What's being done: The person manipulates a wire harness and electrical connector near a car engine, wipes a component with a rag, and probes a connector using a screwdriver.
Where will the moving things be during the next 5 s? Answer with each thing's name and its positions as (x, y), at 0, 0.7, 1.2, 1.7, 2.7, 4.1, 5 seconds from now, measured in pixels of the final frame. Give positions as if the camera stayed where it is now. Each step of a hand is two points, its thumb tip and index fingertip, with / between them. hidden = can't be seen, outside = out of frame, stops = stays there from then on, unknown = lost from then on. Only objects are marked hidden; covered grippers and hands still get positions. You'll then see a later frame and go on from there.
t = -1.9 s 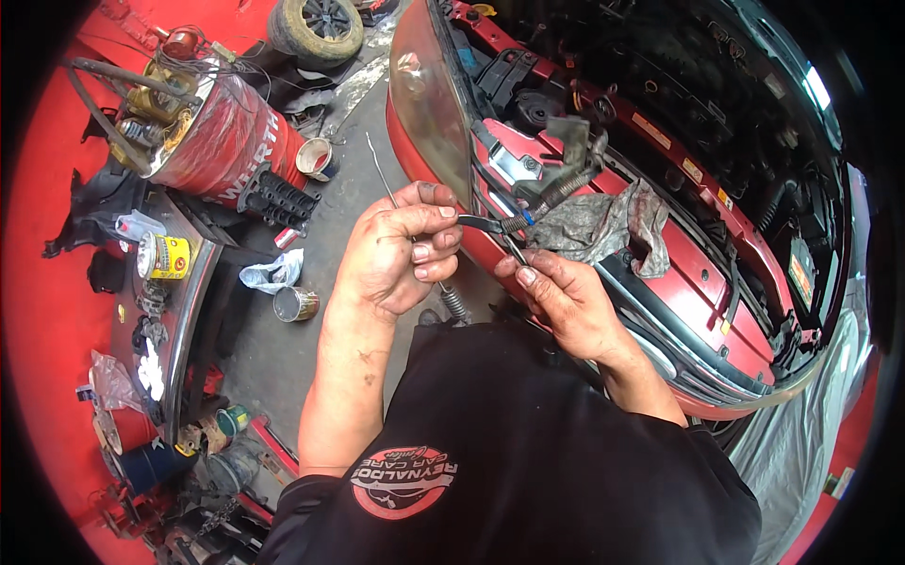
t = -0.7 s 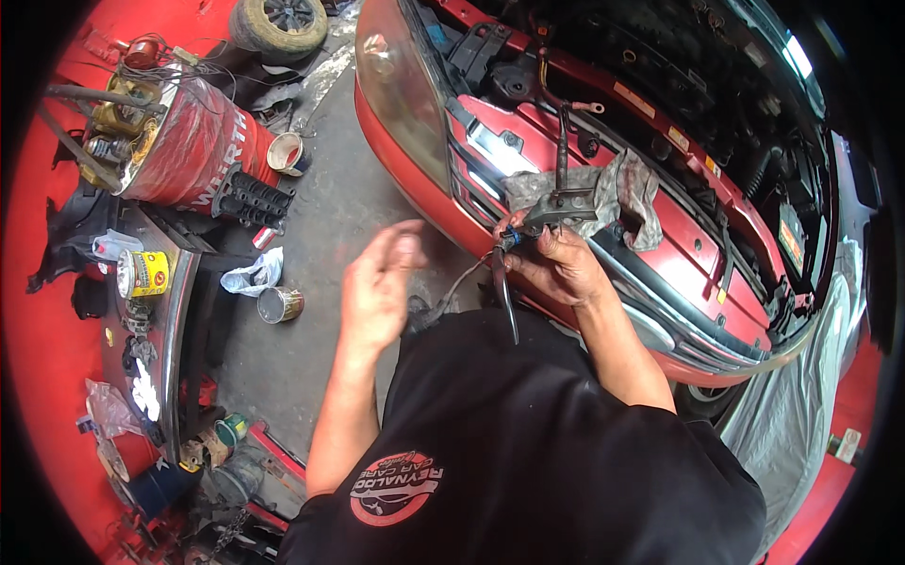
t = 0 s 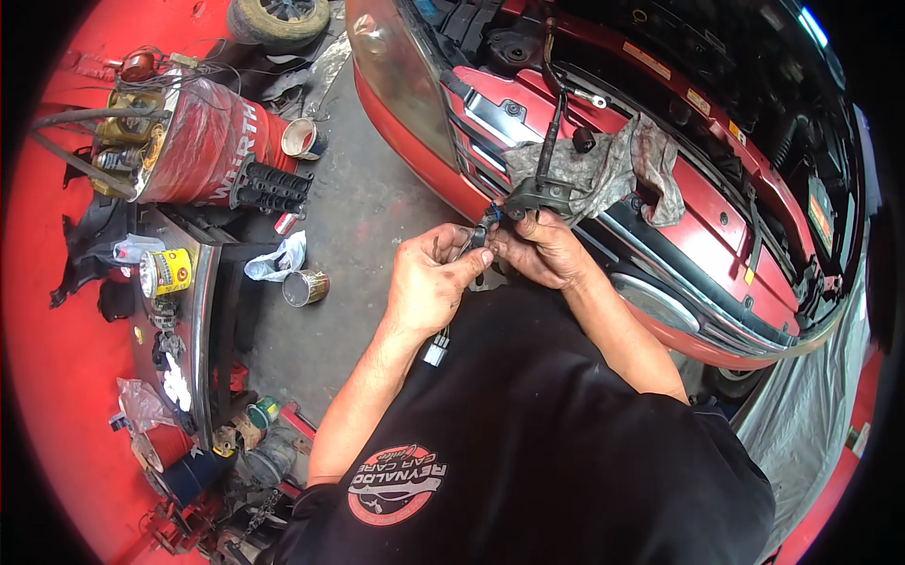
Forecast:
black wire harness with connectors and metal bracket: (539, 188) (537, 184) (545, 171) (633, 150) (537, 117) (495, 61) (484, 54)
left hand: (493, 250)/(487, 248) (441, 230)/(450, 235) (429, 269)/(439, 263) (509, 286)/(506, 272) (518, 57)/(534, 93) (508, 37)/(523, 44) (477, 58)/(479, 56)
right hand: (527, 214)/(497, 203) (513, 211)/(490, 202) (500, 199)/(491, 192) (624, 189)/(593, 155) (514, 212)/(544, 182) (556, 182)/(552, 169) (498, 40)/(499, 51)

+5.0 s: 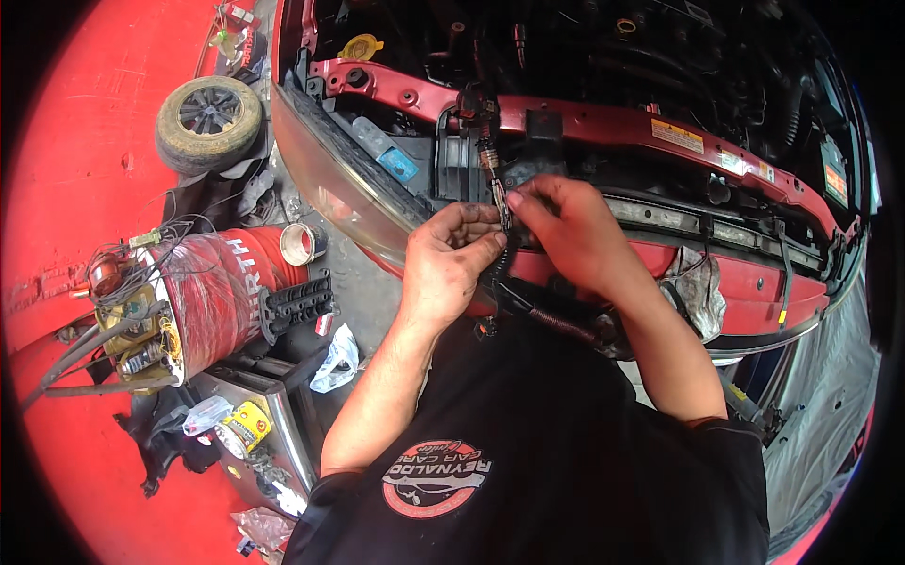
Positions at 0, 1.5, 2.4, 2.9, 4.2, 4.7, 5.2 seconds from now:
black wire harness with connectors and metal bracket: (503, 226) (517, 206) (522, 221) (509, 216) (512, 196) (502, 224) (499, 227)
left hand: (497, 236)/(495, 220) (527, 229)/(508, 215) (532, 239)/(523, 238) (525, 236)/(496, 223) (515, 211)/(499, 210) (486, 202)/(489, 203) (486, 213)/(490, 213)
right hand: (516, 208)/(518, 214) (534, 166)/(536, 183) (516, 155)/(522, 164) (516, 153)/(514, 162) (510, 185)/(522, 168) (499, 195)/(507, 167) (499, 200)/(508, 170)

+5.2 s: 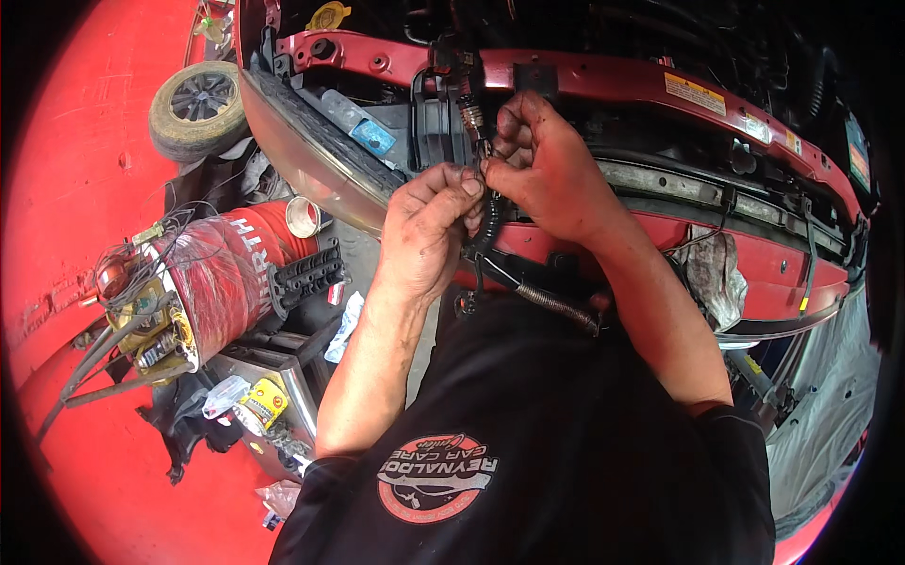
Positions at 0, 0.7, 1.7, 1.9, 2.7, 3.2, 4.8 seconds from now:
black wire harness with connectors and metal bracket: (489, 198) (483, 175) (482, 194) (478, 179) (498, 183) (511, 171) (527, 195)
left hand: (472, 184)/(477, 183) (498, 224)/(495, 209) (475, 193)/(470, 198) (480, 211)/(473, 209) (503, 255)/(509, 228) (520, 261)/(519, 231) (509, 241)/(511, 212)
right hand: (488, 167)/(498, 132) (485, 178)/(484, 152) (484, 172)/(479, 154) (482, 174)/(480, 150) (504, 197)/(512, 183) (521, 192)/(527, 196) (538, 169)/(534, 178)

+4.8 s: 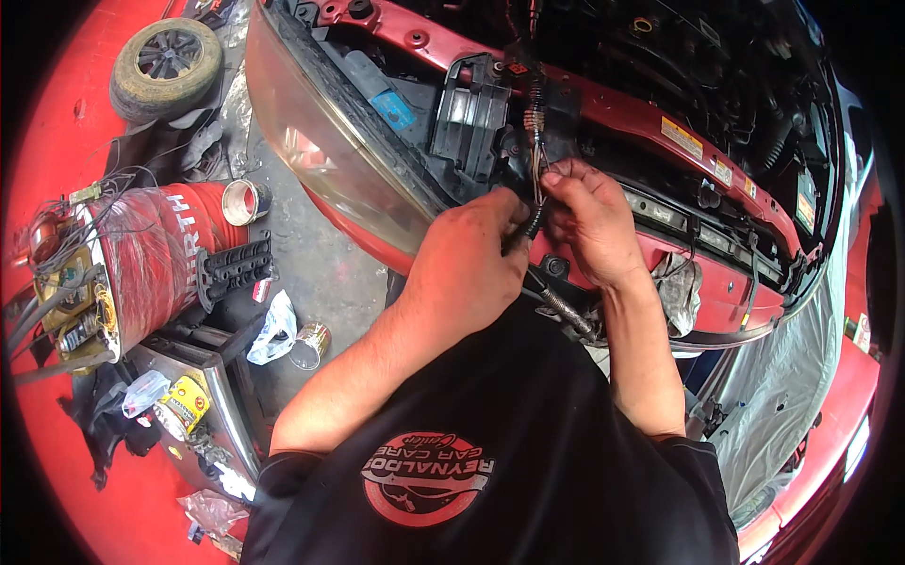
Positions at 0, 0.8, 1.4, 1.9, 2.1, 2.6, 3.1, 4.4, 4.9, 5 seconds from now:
black wire harness with connectors and metal bracket: (537, 198) (555, 199) (542, 176) (534, 163) (546, 167) (541, 183) (517, 187) (558, 176) (579, 165) (580, 164)
left hand: (516, 238)/(519, 211) (536, 234)/(540, 203) (557, 178)/(550, 172) (536, 178)/(536, 175) (540, 174)/(543, 177) (551, 174)/(559, 184) (523, 157)/(541, 178) (546, 211)/(544, 189) (569, 207)/(559, 172) (571, 203)/(566, 165)
right hand: (551, 176)/(545, 184) (584, 172)/(572, 178) (559, 163)/(553, 171) (552, 159)/(542, 179) (557, 156)/(545, 173) (570, 158)/(560, 167) (528, 161)/(523, 168) (596, 154)/(587, 166) (634, 149)/(618, 163) (635, 148)/(620, 165)

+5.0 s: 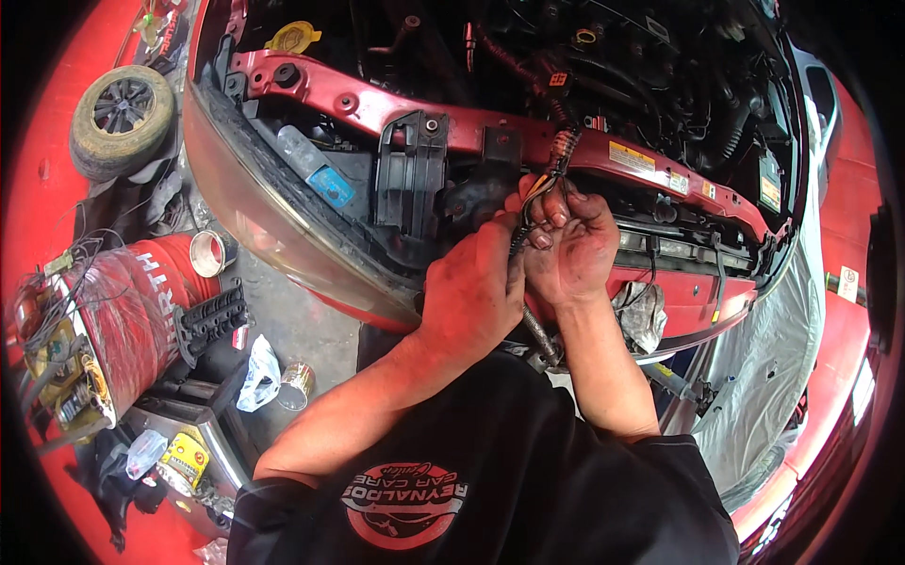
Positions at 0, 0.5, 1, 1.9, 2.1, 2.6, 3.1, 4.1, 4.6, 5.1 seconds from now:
black wire harness with connectors and metal bracket: (526, 215) (500, 208) (483, 228) (494, 223) (501, 232) (500, 234) (491, 233) (476, 236) (477, 246) (471, 256)
left hand: (521, 253)/(512, 218) (499, 255)/(483, 221) (480, 258)/(457, 227) (476, 238)/(482, 249) (483, 236)/(490, 240) (486, 244)/(492, 242) (479, 239)/(482, 236) (465, 205)/(463, 206) (482, 221)/(466, 221) (461, 236)/(455, 229)
right hand: (581, 192)/(567, 212) (550, 193)/(528, 208) (524, 201)/(514, 221) (521, 198)/(518, 218) (524, 193)/(520, 216) (521, 196)/(516, 219) (512, 204)/(499, 222) (483, 208)/(476, 213) (477, 218)/(465, 210) (465, 234)/(449, 220)

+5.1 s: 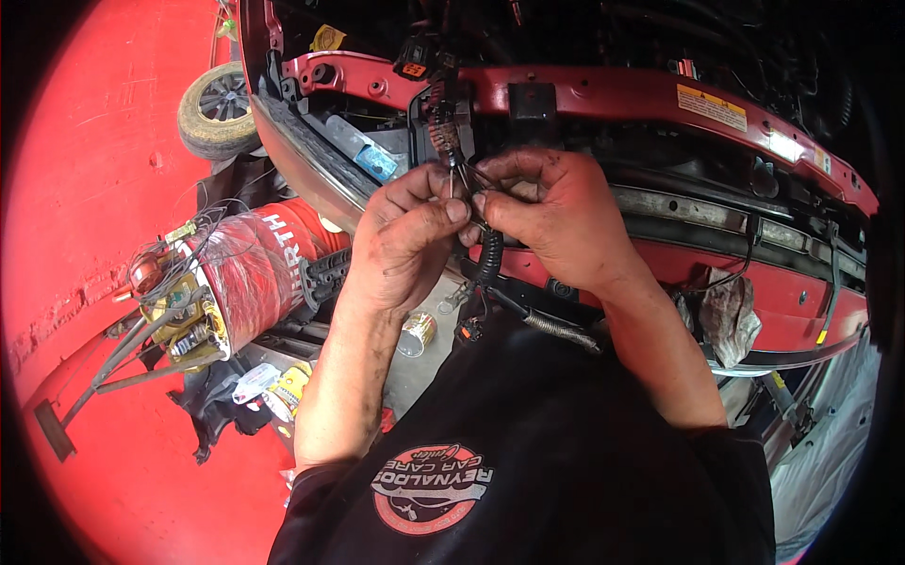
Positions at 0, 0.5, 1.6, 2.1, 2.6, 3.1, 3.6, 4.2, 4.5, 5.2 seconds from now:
black wire harness with connectors and metal bracket: (484, 226) (478, 230) (477, 221) (473, 220) (467, 219) (468, 210) (459, 210) (464, 205) (457, 206) (445, 207)
left hand: (458, 207)/(458, 198) (448, 198)/(462, 208) (430, 207)/(454, 206) (441, 202)/(454, 224) (420, 205)/(438, 213) (425, 213)/(447, 216) (428, 200)/(439, 220) (446, 205)/(446, 227) (439, 199)/(433, 224) (410, 203)/(422, 204)
right hand: (482, 202)/(472, 187) (480, 210)/(475, 195) (483, 213)/(475, 197) (485, 222)/(482, 201) (476, 222)/(464, 208) (475, 226)/(465, 222) (471, 225)/(476, 221) (478, 227)/(477, 210) (479, 225)/(478, 208) (469, 220)/(468, 206)

